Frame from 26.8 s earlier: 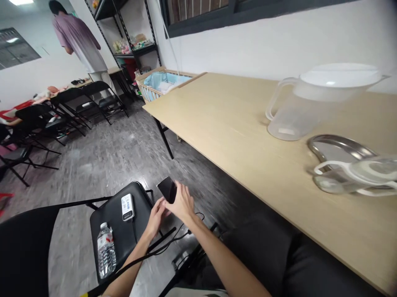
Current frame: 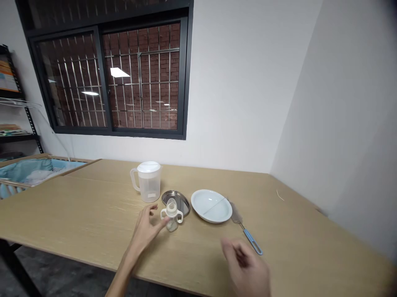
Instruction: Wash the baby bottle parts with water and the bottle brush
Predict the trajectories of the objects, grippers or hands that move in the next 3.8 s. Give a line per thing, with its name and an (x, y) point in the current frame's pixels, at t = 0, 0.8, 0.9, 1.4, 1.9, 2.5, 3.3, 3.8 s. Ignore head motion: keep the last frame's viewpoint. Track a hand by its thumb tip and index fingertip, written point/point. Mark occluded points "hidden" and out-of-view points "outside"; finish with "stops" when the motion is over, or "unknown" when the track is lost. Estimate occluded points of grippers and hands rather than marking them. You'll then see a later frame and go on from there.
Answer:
baby bottle with white handles: (172, 217) (180, 226) stops
clear baby bottle cap: (172, 204) (181, 214) (181, 215) (182, 216) (181, 215) (190, 212) (229, 219) (213, 205)
left hand: (165, 218)/(158, 208) (183, 227)/(183, 218) (183, 229)/(184, 219) (185, 230)/(184, 220) (186, 229)/(185, 220) (188, 230)/(185, 220) (185, 225)/(181, 214) (187, 227)/(181, 215)
right hand: (215, 230)/(221, 252) (174, 221)/(180, 214) (174, 221)/(180, 217) (175, 220)/(182, 217) (176, 221)/(183, 221) (186, 217)/(188, 205) (226, 224)/(229, 212) (210, 208)/(213, 204)

